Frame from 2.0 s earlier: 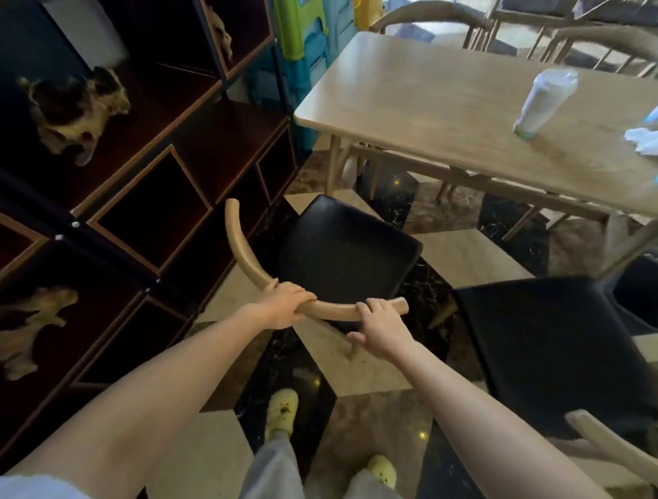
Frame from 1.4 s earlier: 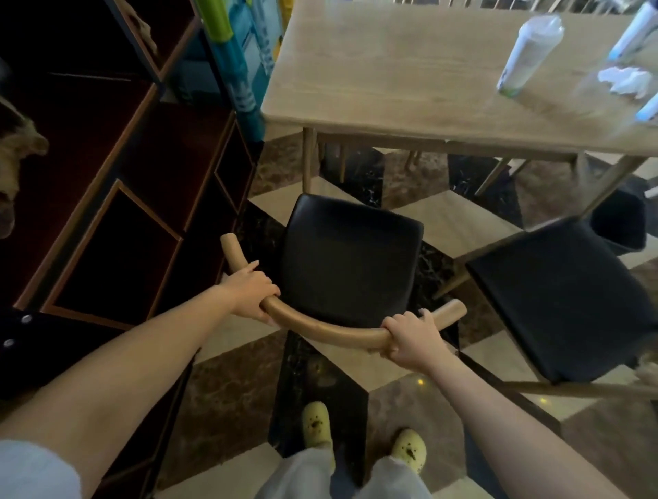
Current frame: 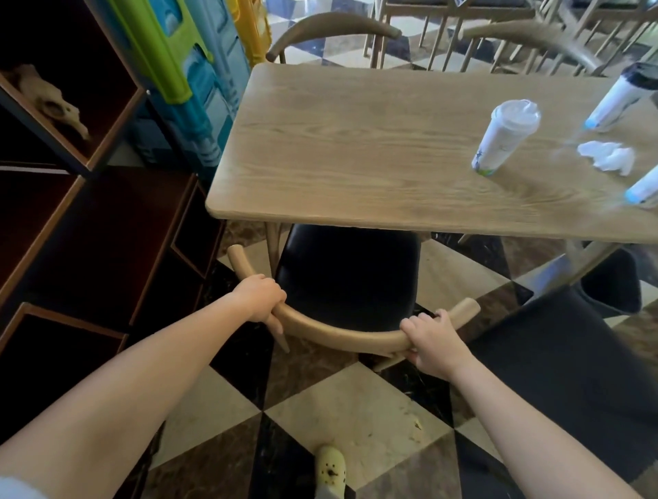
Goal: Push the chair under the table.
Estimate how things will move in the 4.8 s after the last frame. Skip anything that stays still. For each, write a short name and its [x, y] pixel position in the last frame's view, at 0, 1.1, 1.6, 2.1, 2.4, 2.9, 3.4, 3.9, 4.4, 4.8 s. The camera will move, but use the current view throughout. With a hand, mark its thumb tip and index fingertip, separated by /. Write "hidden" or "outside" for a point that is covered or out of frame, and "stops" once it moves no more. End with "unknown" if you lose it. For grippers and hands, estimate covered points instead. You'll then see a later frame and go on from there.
wooden chair with black seat: [347, 288] [356, 275] [354, 268] [365, 275] stops
wooden chair with black seat: [571, 381] [571, 381] [571, 381] [571, 381] [571, 381] [571, 381] [571, 381] [585, 401] [605, 408] [608, 404]
left hand: [283, 329]/[276, 305] [323, 312]/[312, 289] [341, 332]/[339, 288] [452, 439]/[441, 393] outside outside outside outside outside outside
right hand: [405, 352]/[402, 334] [433, 310]/[427, 288] [428, 336]/[448, 302] [514, 482]/[532, 458] outside outside outside outside outside outside

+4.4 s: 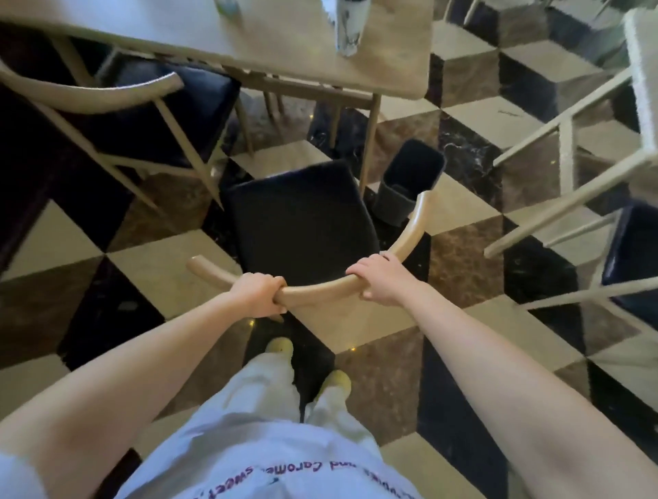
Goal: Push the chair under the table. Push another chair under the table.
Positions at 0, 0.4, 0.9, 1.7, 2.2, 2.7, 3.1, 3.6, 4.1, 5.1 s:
wooden chair with black seat: [306, 237] [302, 230] [288, 191] [292, 150] [301, 146] [298, 152] [301, 148] [301, 143] [304, 151] [304, 151]
left hand: [287, 307]/[285, 290] [267, 286]/[268, 272] [208, 211]/[219, 199] [209, 128]/[222, 118] [226, 122]/[237, 114] [219, 126]/[232, 118] [229, 126]/[241, 118] [270, 138]/[278, 121] [312, 196]/[315, 167] [478, 153]/[464, 161]
right hand: [360, 292]/[345, 271] [348, 269]/[354, 261] [287, 213]/[298, 207] [280, 141]/[292, 137] [295, 131]/[306, 128] [305, 142]/[304, 133] [323, 139]/[322, 127] [329, 142]/[334, 115] [351, 191]/[361, 171] [524, 166]/[520, 173]

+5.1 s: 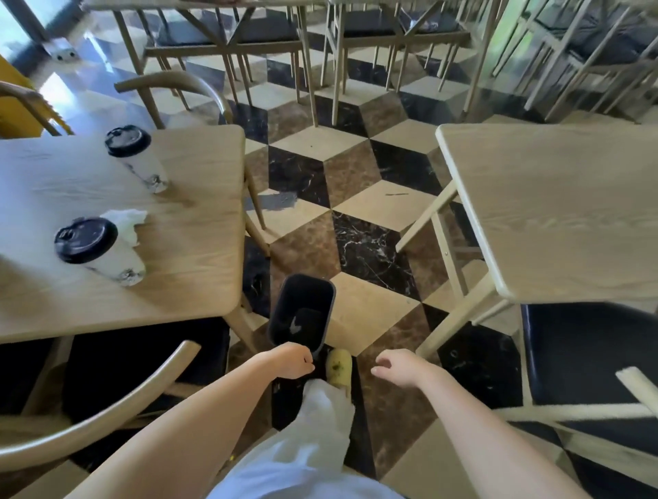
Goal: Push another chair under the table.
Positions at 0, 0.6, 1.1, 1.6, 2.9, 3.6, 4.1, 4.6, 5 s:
wooden chair with black seat: [177, 95] [177, 95] [177, 95] [177, 95] [177, 119] [174, 135] [174, 140] [165, 154] [162, 165]
left hand: [313, 363]/[307, 367] [323, 231]/[317, 244] [328, 166]/[326, 176] [284, 127]/[281, 138] [196, 79]/[192, 94] [196, 79]/[203, 100] [182, 77]/[195, 94] [159, 84]/[173, 104] [151, 91]/[167, 110]
right hand: [371, 367]/[377, 359] [372, 211]/[375, 216] [363, 149]/[365, 157] [303, 103]/[305, 110] [171, 72]/[160, 80] [157, 84]/[154, 93] [136, 86]/[134, 94] [120, 88]/[119, 96] [111, 97]/[110, 102]

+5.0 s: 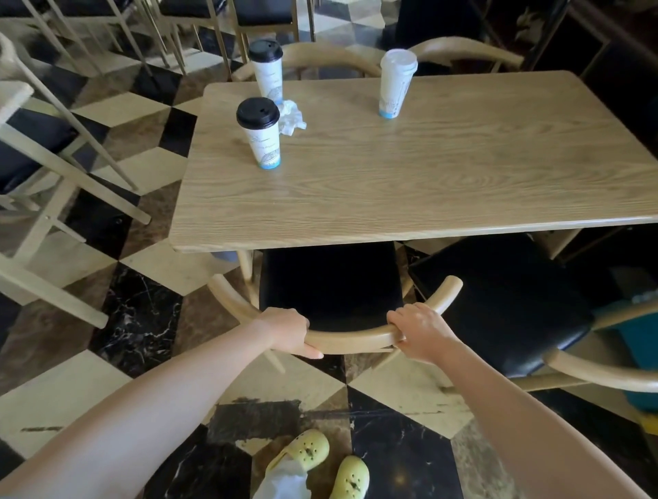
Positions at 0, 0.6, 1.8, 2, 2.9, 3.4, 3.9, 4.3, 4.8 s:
wooden chair with black seat: [514, 307] [514, 307] [514, 307] [514, 307] [531, 306] [533, 311] [534, 309] [526, 301] [516, 300]
left hand: [323, 350]/[301, 329] [329, 347]/[305, 327] [402, 346]/[389, 332] [471, 337]/[451, 335] outside/[625, 359] outside/[636, 368] outside/[636, 369] [637, 374]/[606, 353] [580, 359]/[558, 338]
right hand: [393, 332]/[392, 324] [399, 332]/[395, 321] [452, 359]/[453, 325] [527, 366]/[524, 347] outside outside outside outside outside

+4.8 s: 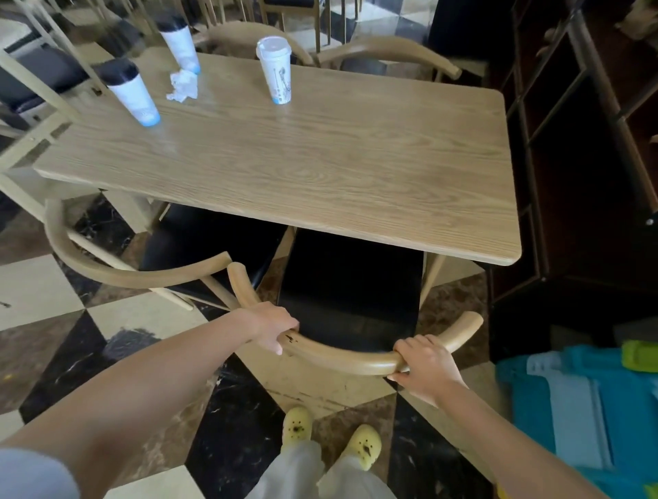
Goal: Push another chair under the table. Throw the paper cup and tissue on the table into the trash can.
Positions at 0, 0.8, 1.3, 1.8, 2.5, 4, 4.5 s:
wooden chair with black seat: [352, 307] [346, 299] [343, 290] [352, 287] [358, 292] [348, 280] [348, 280]
left hand: [282, 351]/[291, 332] [283, 330]/[292, 316] [273, 304]/[284, 292] [296, 302]/[301, 291] [307, 315]/[312, 301] [167, 326]/[176, 312] [56, 257]/[73, 252]
right hand: [388, 368]/[392, 351] [384, 356]/[389, 339] [364, 334]/[374, 318] [394, 321]/[396, 306] [403, 329]/[402, 311] [242, 294]/[253, 279] [133, 250]/[153, 254]

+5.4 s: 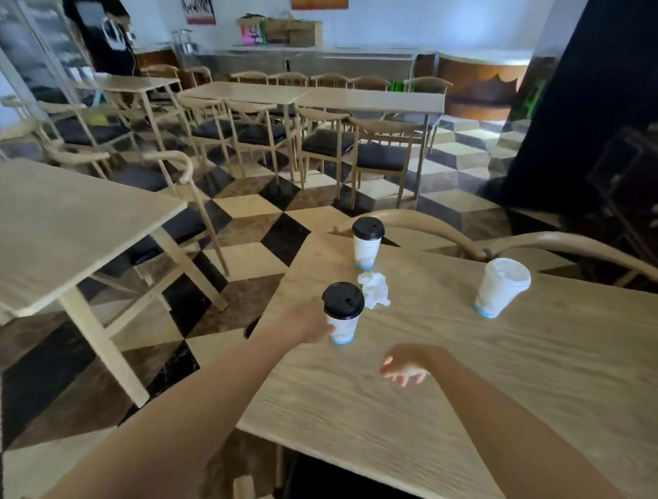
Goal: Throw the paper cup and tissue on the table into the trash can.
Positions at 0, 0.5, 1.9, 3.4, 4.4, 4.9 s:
paper cup with black lid: [342, 312] [336, 301] [304, 306] [236, 289] [256, 333] [250, 288]
crumpled white tissue: [374, 290] [374, 290] [340, 375] [269, 319] [280, 346] [280, 346]
left hand: [335, 323]/[326, 309] [346, 303]/[346, 276] [302, 326]/[315, 290] [236, 294]/[241, 279] [251, 335]/[256, 325] [243, 285]/[249, 284]
right hand: [382, 370]/[386, 374] [370, 302]/[379, 298] [343, 376]/[345, 367] [261, 309]/[269, 308] [263, 338]/[268, 335] [253, 284]/[264, 290]

